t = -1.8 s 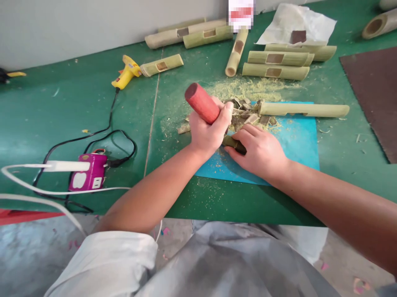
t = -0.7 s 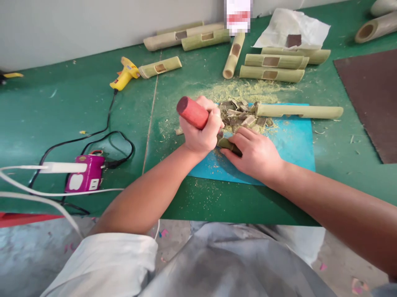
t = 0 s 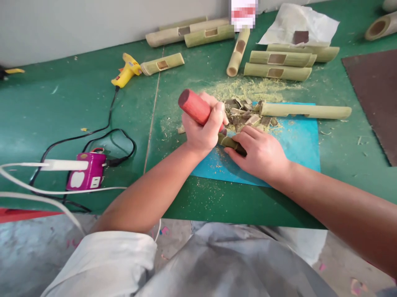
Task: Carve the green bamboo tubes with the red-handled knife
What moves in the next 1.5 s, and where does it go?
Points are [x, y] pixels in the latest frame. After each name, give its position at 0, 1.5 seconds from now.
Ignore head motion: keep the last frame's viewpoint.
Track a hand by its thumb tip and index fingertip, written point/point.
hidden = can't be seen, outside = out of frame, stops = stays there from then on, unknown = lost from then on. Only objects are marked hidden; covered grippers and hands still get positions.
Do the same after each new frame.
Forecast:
red-handled carving knife: [203, 114] [214, 114]
left hand: [222, 101]/[220, 117] [234, 106]/[222, 125]

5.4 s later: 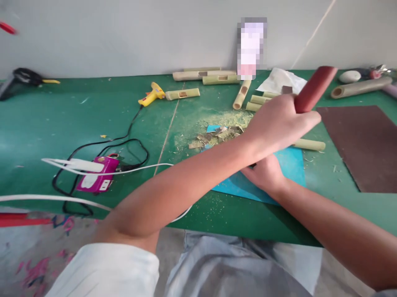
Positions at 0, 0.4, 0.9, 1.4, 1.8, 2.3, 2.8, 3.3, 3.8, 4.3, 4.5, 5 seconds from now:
red-handled carving knife: [304, 101] [290, 82] [180, 120] [219, 142] [218, 145] [219, 142] [221, 144] [218, 146] [216, 145] [222, 141] [216, 135] [211, 138]
short dark green bamboo tube: [250, 165] [242, 158] [230, 161] [234, 163] [234, 163] [234, 164] [234, 164] [233, 164] [233, 163] [233, 164] [231, 162] [230, 163]
left hand: [317, 119]/[302, 120] [305, 84]/[292, 96] [211, 111]/[207, 122] [236, 138]/[230, 149] [235, 141]/[230, 151] [237, 137]/[227, 151] [237, 141]/[231, 150] [235, 142]/[229, 150] [234, 141]/[228, 150] [236, 140]/[228, 151] [232, 137]/[229, 149] [229, 136]/[226, 149]
right hand: [239, 160]/[240, 159] [237, 161]/[237, 155] [234, 165]/[236, 162] [233, 166]/[237, 165] [232, 166]/[237, 165] stops

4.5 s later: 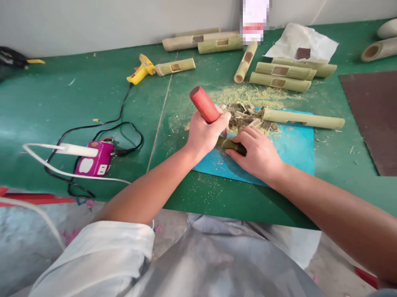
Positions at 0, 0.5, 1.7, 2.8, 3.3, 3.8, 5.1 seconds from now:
red-handled carving knife: [210, 112] [203, 115] [210, 139] [206, 140] [207, 145] [207, 144] [216, 127]
left hand: [229, 114]/[225, 128] [224, 111]/[222, 128] [228, 135]/[227, 139] [227, 135]/[227, 138] [229, 140]/[228, 141] [229, 138]/[230, 138] [235, 119]/[224, 133]

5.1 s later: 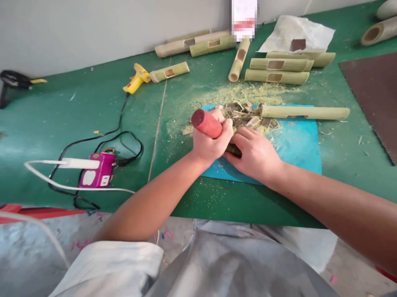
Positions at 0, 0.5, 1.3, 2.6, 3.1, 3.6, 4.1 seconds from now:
red-handled carving knife: [213, 129] [204, 121] [208, 119] [203, 121] [200, 134] [211, 175] hidden
short dark green bamboo tube: [232, 149] [229, 146] [229, 147] [228, 148] [230, 147] [233, 132] [236, 129]
left hand: [232, 119]/[222, 134] [226, 111]/[219, 131] [232, 113]/[224, 124] [226, 114]/[218, 133] [222, 126]/[218, 137] [239, 167]/[229, 155] unknown
right hand: [226, 151]/[230, 150] [227, 150]/[232, 151] [226, 151]/[231, 150] [224, 153]/[229, 151] [231, 150]/[230, 147] [239, 142]/[238, 133] [240, 140]/[242, 130]

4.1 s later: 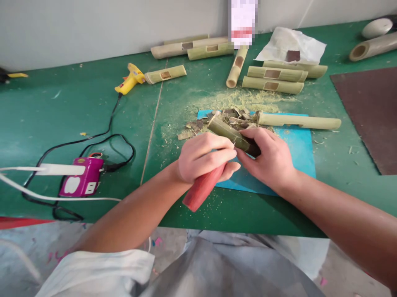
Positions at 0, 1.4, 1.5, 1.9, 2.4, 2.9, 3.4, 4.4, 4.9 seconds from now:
red-handled carving knife: hidden [214, 182] [213, 179] [210, 166] [212, 172] [196, 141] [210, 172] [206, 156] [207, 174]
short dark green bamboo tube: [234, 137] [234, 134] [238, 129] [238, 130] [236, 132] [238, 135] [240, 128] [244, 131] [238, 130]
right hand: [237, 148]/[239, 138] [237, 147]/[241, 138] [238, 145]/[244, 137] [239, 145]/[244, 135] [238, 146]/[242, 137] [240, 148]/[243, 138] [240, 144]/[246, 135] [244, 145]/[251, 138] [239, 145]/[245, 138]

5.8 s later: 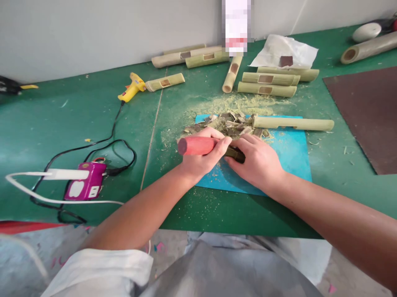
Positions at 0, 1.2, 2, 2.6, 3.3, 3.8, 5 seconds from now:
red-handled carving knife: [207, 146] [208, 142] [214, 132] [211, 130] [207, 124] [207, 132] [202, 129]
left hand: [231, 138]/[226, 145] [233, 139]/[221, 141] [231, 134]/[226, 140] [230, 122]/[221, 140] [227, 118]/[222, 136] [227, 124]/[221, 139] [222, 121]/[220, 137]
right hand: [229, 156]/[231, 152] [226, 161]/[228, 161] [224, 162]/[228, 161] [222, 161]/[228, 164] [222, 161]/[229, 160] [223, 160]/[228, 162] [223, 160]/[229, 159]

